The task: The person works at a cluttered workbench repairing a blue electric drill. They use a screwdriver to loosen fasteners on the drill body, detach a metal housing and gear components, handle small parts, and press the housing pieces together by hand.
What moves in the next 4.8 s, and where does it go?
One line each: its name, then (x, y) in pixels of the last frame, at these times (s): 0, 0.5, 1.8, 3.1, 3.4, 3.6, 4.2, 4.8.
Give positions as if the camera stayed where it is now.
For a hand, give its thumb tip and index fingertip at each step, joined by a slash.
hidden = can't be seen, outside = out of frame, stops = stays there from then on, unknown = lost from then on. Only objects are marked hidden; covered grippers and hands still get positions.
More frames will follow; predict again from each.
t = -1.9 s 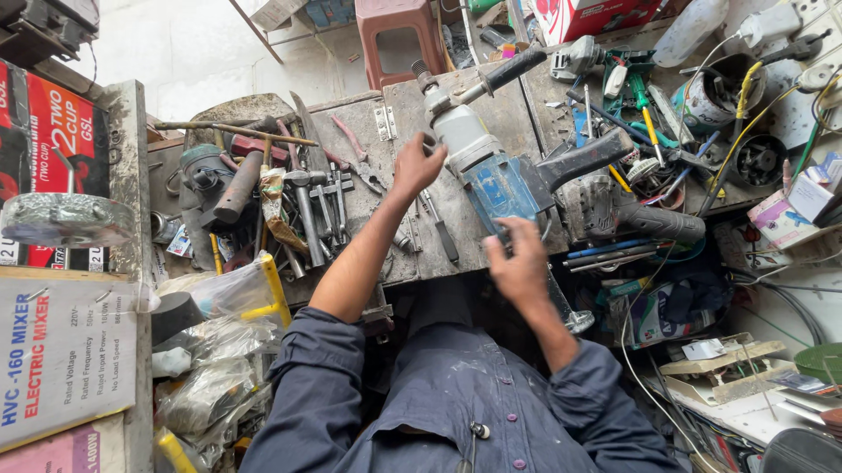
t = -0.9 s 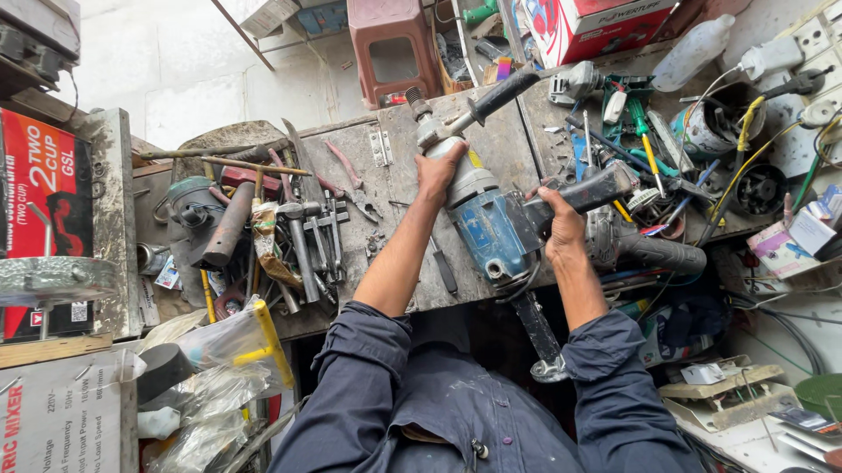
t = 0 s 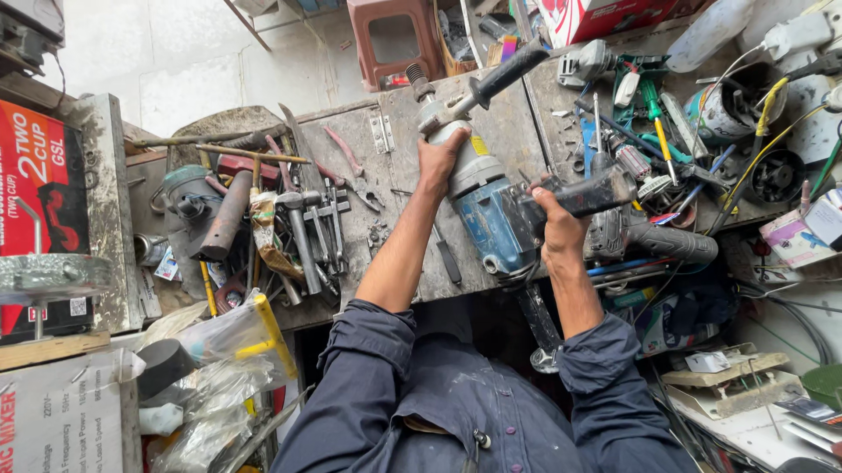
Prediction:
blue drill motor body with black handles: (505, 223) (510, 221) (511, 222) (553, 255) (553, 254) (553, 256) (544, 260) (552, 260)
left hand: (468, 127)/(438, 122) (477, 126)/(433, 131) (487, 127)/(428, 124) (485, 128)/(433, 127) (484, 124)/(423, 118) (496, 127)/(478, 116) (515, 199)/(516, 201) (511, 204)/(516, 199)
right hand: (536, 193)/(547, 179) (549, 185)/(556, 174) (506, 270)/(506, 295) (544, 310)/(543, 321) (544, 307)/(544, 323) (541, 309)/(542, 323) (535, 317)/(543, 327) (551, 314)/(552, 323)

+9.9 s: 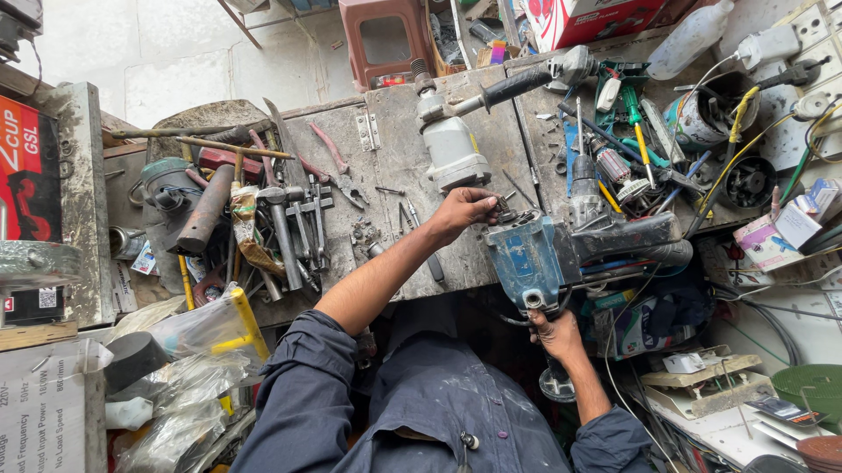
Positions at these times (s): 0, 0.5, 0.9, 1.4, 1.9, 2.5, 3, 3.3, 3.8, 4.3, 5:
blue drill motor body with black handles: (534, 258) (535, 258) (532, 259) (533, 258) (535, 257) (544, 254) (529, 259) (529, 257) (538, 247) (542, 240) (543, 227)
small metal ring part: hidden hidden hidden hidden hidden hidden (497, 205) (489, 191) (455, 173) (417, 176) (402, 185)
left hand: (494, 200)/(501, 200) (495, 200)/(501, 200) (498, 200)/(502, 202) (496, 199)/(502, 201) (494, 203)/(503, 198) (500, 202)/(510, 196) (499, 200)/(500, 202) (491, 186)/(494, 191) (450, 167)/(462, 177) (418, 171)/(427, 175) (405, 185)/(411, 185)
right hand: (531, 315)/(532, 322) (531, 314)/(531, 322) (529, 316)/(530, 322) (529, 316)/(530, 321) (531, 314)/(531, 322) (538, 309)/(535, 325) (522, 316)/(529, 324) (523, 316)/(530, 327) (533, 303)/(535, 317) (540, 290)/(538, 312) (545, 277)/(545, 298)

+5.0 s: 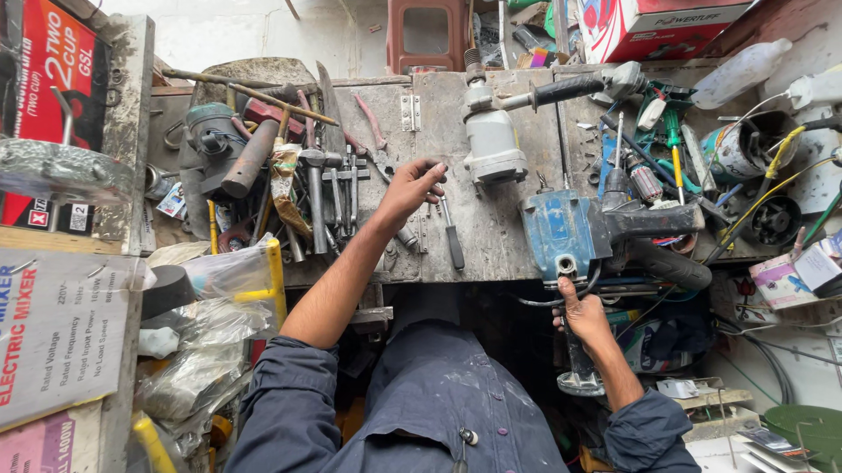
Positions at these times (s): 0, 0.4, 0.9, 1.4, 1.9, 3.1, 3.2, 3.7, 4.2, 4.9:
grey metal gearbox housing with black side handle: (492, 143) (492, 143) (492, 143) (492, 143) (493, 144) (489, 129) (496, 129) (481, 138) (472, 121) (480, 137)
left hand: (443, 168)/(447, 170) (445, 172)/(447, 171) (381, 175)/(354, 155) (428, 190)/(407, 160) (489, 116)/(471, 88) (519, 82)/(511, 79) (518, 83)/(519, 84) (495, 112)/(501, 119) (454, 116)/(449, 32) (471, 191)/(507, 70)
right hand: (561, 281)/(555, 303) (564, 279)/(557, 303) (576, 290)/(595, 289) (554, 256)/(565, 237) (469, 193)/(536, 150) (477, 152)/(511, 75) (487, 155)/(512, 62) (482, 177)/(471, 74) (460, 164)/(470, 48) (546, 118)/(549, 73)

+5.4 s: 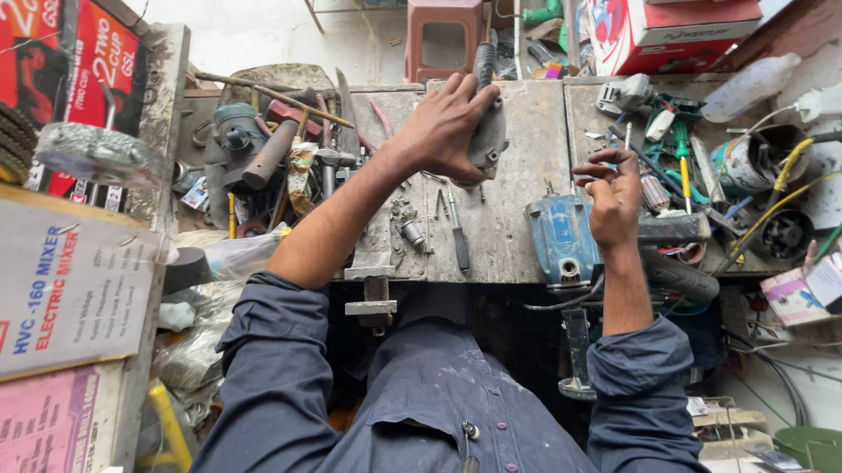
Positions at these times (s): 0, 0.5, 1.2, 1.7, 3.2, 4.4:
grey metal gearbox housing with black side handle: (483, 137) (477, 143) (472, 149) (480, 151) (500, 153) (492, 144)
left hand: (477, 176)/(491, 83) (464, 181)/(493, 92) (486, 162)/(498, 103) (482, 170)/(516, 93) (504, 185)/(506, 95) (439, 161)/(405, 120)
right hand: (594, 184)/(598, 157) (525, 216)/(522, 198) (617, 249)/(623, 232) (668, 261)/(679, 248) (462, 196)/(480, 138) (469, 185)/(482, 150)

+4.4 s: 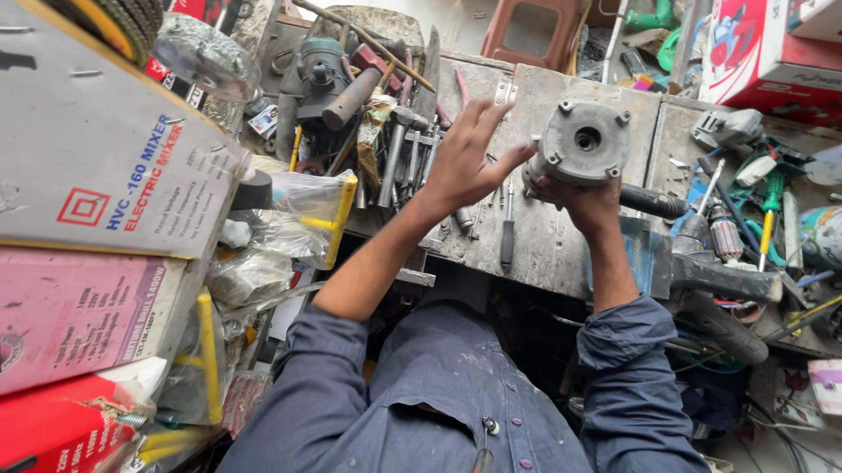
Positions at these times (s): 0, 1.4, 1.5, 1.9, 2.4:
grey metal gearbox housing with black side handle: (581, 147) (592, 144) (593, 143) (575, 143) (554, 127)
left hand: (528, 149)/(505, 98) (404, 249)/(395, 230) (405, 252)/(395, 230) (438, 229)/(422, 209) (570, 181)/(564, 67)
right hand: (541, 183)/(566, 150) (553, 177)/(573, 151) (553, 177)/(573, 151) (534, 179)/(563, 147) (514, 155)/(565, 110)

